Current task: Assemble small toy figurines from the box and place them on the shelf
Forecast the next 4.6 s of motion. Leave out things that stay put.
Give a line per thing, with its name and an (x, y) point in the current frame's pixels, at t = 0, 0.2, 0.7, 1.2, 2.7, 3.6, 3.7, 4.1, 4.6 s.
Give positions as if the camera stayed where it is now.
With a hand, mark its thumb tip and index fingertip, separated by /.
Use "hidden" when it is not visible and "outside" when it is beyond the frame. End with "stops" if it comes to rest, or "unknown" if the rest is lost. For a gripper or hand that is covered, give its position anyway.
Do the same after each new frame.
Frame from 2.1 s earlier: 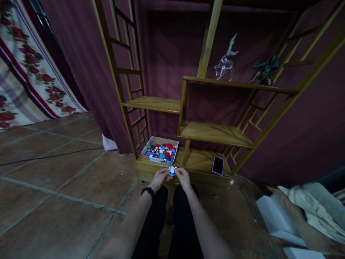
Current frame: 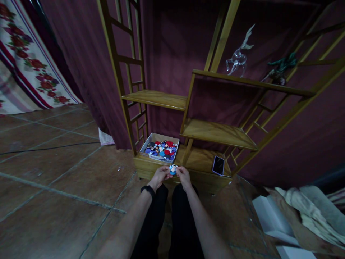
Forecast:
left hand: (172, 170)/(171, 171) (172, 170)/(171, 170) (171, 169)/(171, 170) (171, 168)/(171, 170) (173, 171)/(173, 168) (166, 173)/(168, 165) (165, 173)/(168, 164) (165, 174)/(167, 165) (167, 174)/(168, 170)

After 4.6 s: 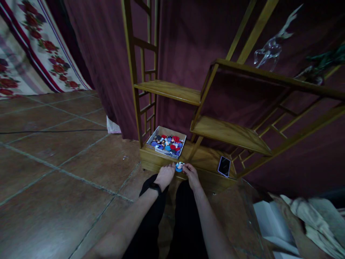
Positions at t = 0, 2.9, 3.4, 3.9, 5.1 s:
left hand: (173, 169)/(175, 165) (177, 166)/(178, 164) (177, 166)/(178, 164) (177, 166)/(178, 165) (180, 167)/(178, 164)

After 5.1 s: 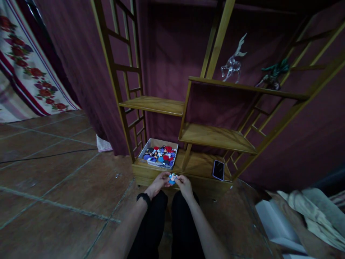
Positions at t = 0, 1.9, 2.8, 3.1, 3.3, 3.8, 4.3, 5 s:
small figurine with blue base: (172, 179) hidden (189, 130) stops
round blue figurine base: hidden hidden hidden hidden hidden hidden (158, 152) (142, 148)
left hand: (172, 178)/(171, 175) (169, 174)/(169, 176) (159, 174)/(159, 175) (149, 162)/(148, 163) (152, 150)/(152, 150) (149, 148)/(149, 147) (156, 150)/(156, 151) (144, 149)/(143, 147)

